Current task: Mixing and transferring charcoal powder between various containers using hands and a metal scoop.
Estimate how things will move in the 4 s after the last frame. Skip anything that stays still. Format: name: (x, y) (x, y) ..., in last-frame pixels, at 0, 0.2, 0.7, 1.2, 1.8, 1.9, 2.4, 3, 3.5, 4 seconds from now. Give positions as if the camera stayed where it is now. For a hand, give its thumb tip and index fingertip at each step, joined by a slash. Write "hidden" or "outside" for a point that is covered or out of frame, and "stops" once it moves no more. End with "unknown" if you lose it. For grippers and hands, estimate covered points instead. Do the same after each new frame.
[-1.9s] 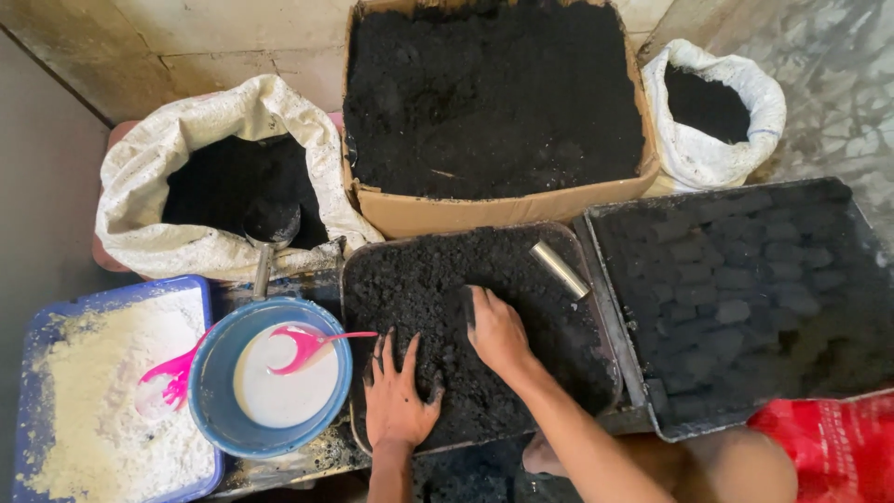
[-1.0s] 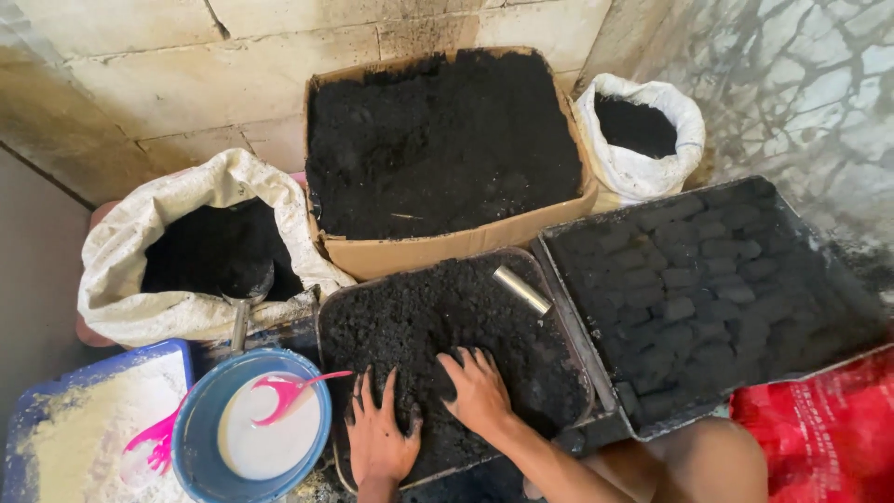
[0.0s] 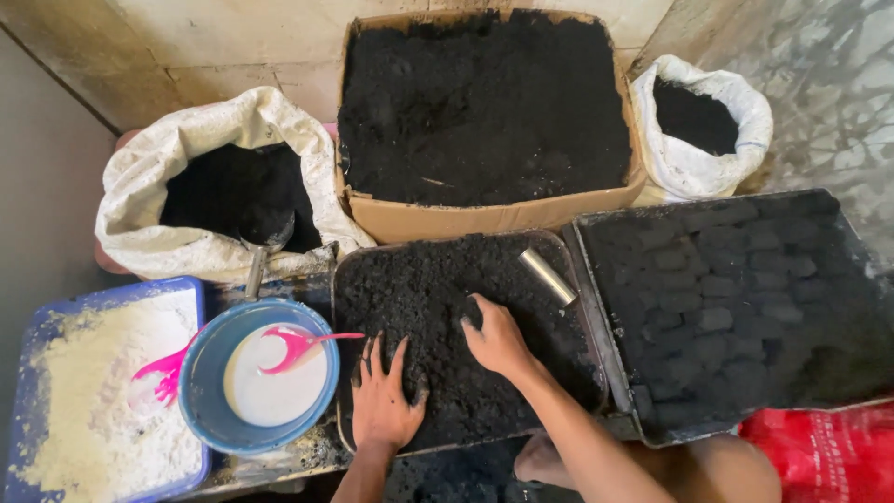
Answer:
right hand: (466, 323)/(469, 301) (463, 317)/(457, 294) (419, 347)/(431, 275) (443, 345)/(435, 299) (491, 303)/(493, 272) (489, 295)/(487, 265) (474, 282)/(477, 276) (476, 374)/(507, 293) (480, 379)/(490, 321) (498, 355)/(504, 311)

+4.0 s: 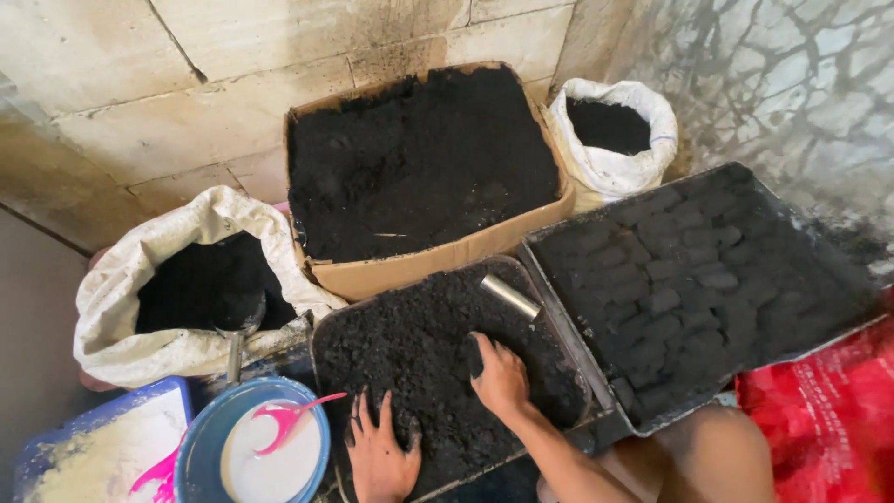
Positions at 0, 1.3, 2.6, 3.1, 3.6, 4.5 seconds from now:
right hand: (480, 375)/(475, 332) (447, 393)/(447, 347) (476, 298)/(477, 282) (460, 297)/(465, 304) (465, 311)/(461, 291) (425, 359)/(413, 319)

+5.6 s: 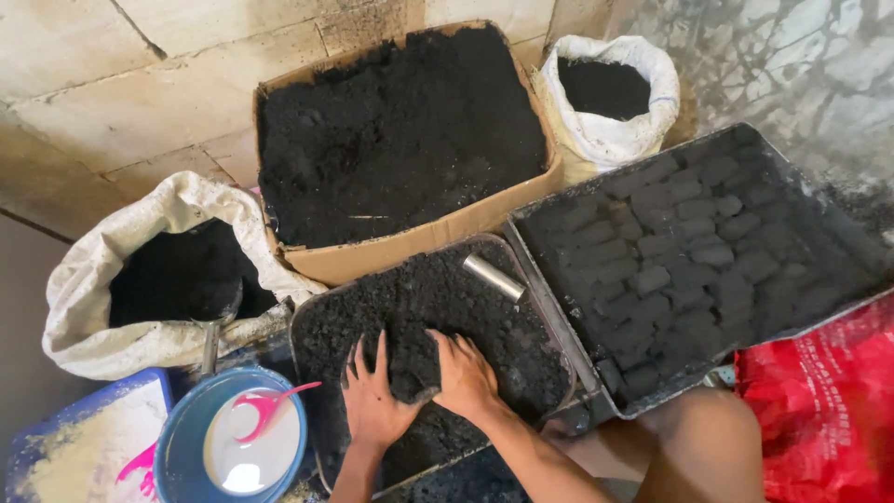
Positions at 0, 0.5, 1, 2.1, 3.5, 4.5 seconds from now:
left hand: (431, 386)/(379, 330) (405, 383)/(387, 350) (400, 398)/(357, 357) (387, 396)/(346, 372) (389, 392)/(378, 382) (400, 378)/(381, 349)
right hand: (438, 382)/(432, 327) (432, 377)/(435, 323) (433, 375)/(432, 324) (438, 398)/(455, 322) (435, 388)/(450, 326) (417, 385)/(392, 314)

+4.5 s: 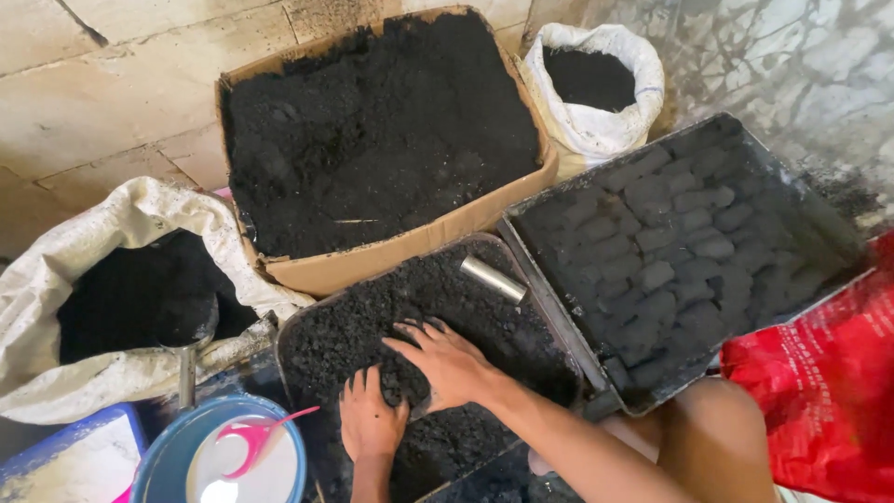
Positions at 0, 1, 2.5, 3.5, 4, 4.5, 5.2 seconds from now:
damp black charcoal mixture: (419, 372) (422, 373) (427, 378) (430, 374) (432, 385) (427, 379) (420, 387)
left hand: (402, 400)/(379, 371) (394, 393)/(375, 367) (403, 430)/(367, 383) outside/(627, 475) (618, 410)/(610, 395) unknown
right hand: (424, 409)/(392, 336) (443, 413)/(450, 327) (456, 414)/(450, 350) (472, 370)/(452, 354) (474, 381)/(448, 354) (473, 381)/(446, 353) (469, 389)/(437, 362)

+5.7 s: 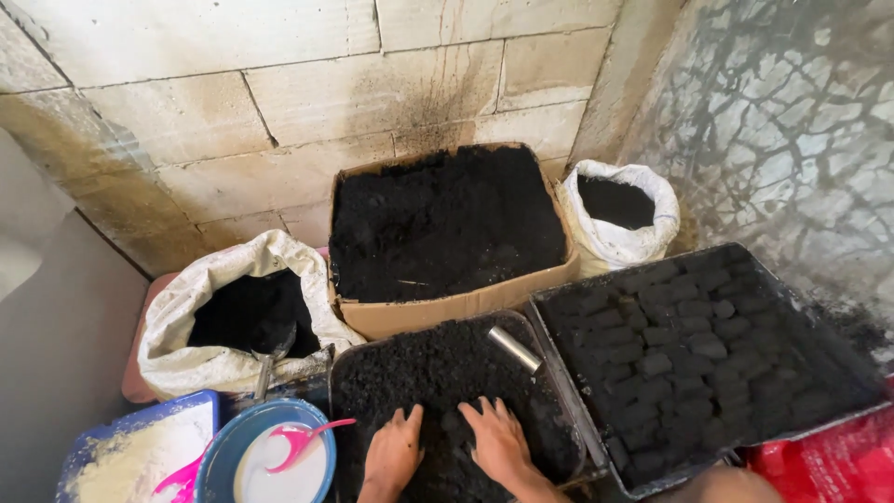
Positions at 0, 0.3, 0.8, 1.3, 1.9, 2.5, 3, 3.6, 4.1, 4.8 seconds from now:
left hand: (414, 446)/(416, 409) (416, 436)/(408, 408) (417, 458)/(408, 419) (422, 449)/(411, 410) (423, 441)/(408, 419) (422, 446)/(409, 422) (427, 443)/(408, 420) (429, 447)/(408, 416) (425, 451)/(399, 410) (416, 467)/(371, 425)
right hand: (480, 448)/(463, 407) (474, 452)/(464, 406) (468, 445)/(466, 401) (464, 450)/(463, 393) (432, 450)/(426, 378) (451, 423)/(439, 393) (442, 402)/(444, 397) (448, 434)/(452, 388) (440, 461)/(435, 408) (442, 482)/(448, 409)

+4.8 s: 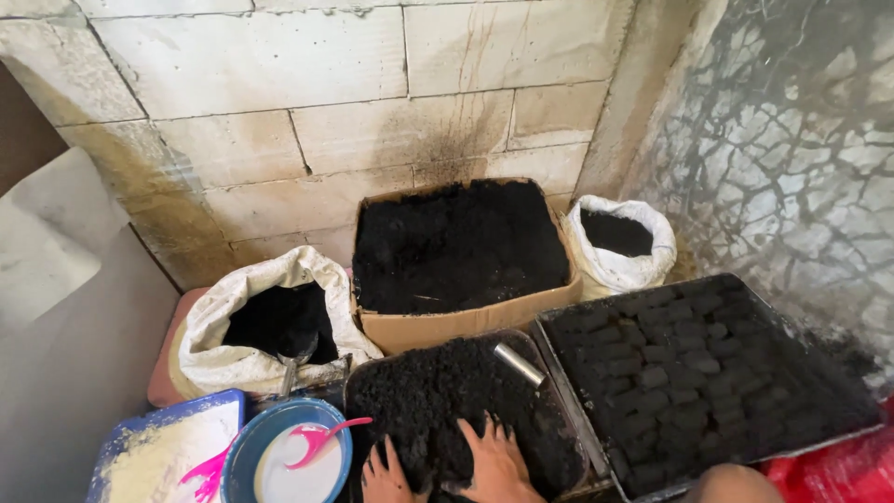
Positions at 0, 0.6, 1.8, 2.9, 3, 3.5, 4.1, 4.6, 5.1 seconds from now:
damp black charcoal mixture: (460, 429) (457, 450) (456, 438) (454, 432) (456, 433) (452, 428) (447, 427) (449, 418) (449, 428)
left hand: (428, 482)/(387, 437) (418, 485)/(390, 444) (416, 492)/(394, 451) (408, 489)/(392, 447) (408, 490)/(393, 448) (411, 489)/(392, 446) stops
right hand: (455, 485)/(462, 418) (481, 500)/(487, 427) (488, 477)/(493, 418) (495, 465)/(495, 423) (497, 463)/(494, 424) (483, 416)/(487, 399) (468, 422)/(484, 385) (489, 453)/(502, 397) (503, 456)/(507, 417)

